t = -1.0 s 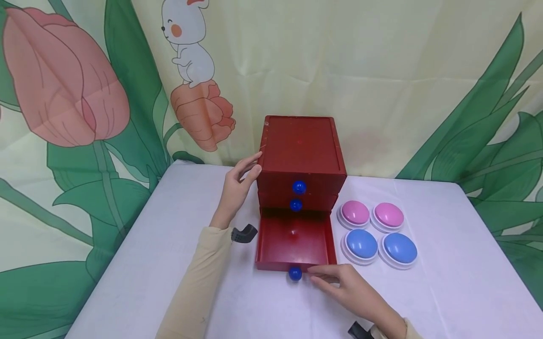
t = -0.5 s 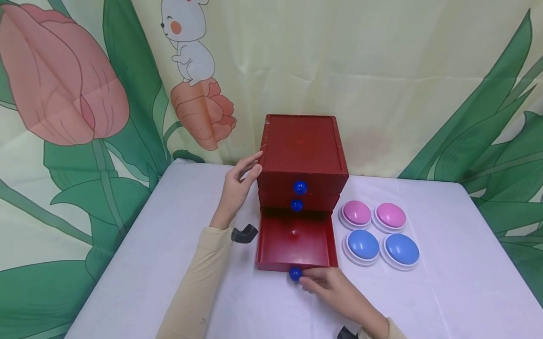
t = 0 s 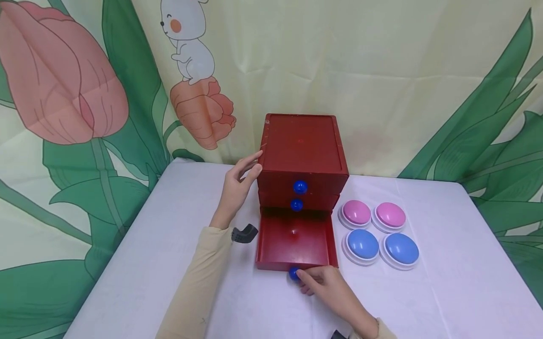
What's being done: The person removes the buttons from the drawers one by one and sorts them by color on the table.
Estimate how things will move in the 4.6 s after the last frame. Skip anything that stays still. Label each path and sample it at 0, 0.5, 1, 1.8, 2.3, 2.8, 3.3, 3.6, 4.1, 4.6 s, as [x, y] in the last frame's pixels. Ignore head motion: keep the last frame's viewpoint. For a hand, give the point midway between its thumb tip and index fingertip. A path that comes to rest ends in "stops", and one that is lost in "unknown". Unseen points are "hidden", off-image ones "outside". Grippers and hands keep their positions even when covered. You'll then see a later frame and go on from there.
red drawer with blue knob: [296, 266] [296, 265] [296, 260] [297, 250] [297, 248] [296, 240] [295, 231] [295, 226] [295, 219] [295, 215]
right hand: [299, 280] [297, 279] [297, 273] [297, 263] [298, 261] [298, 252] [296, 243] [296, 238] [296, 230] [297, 224]

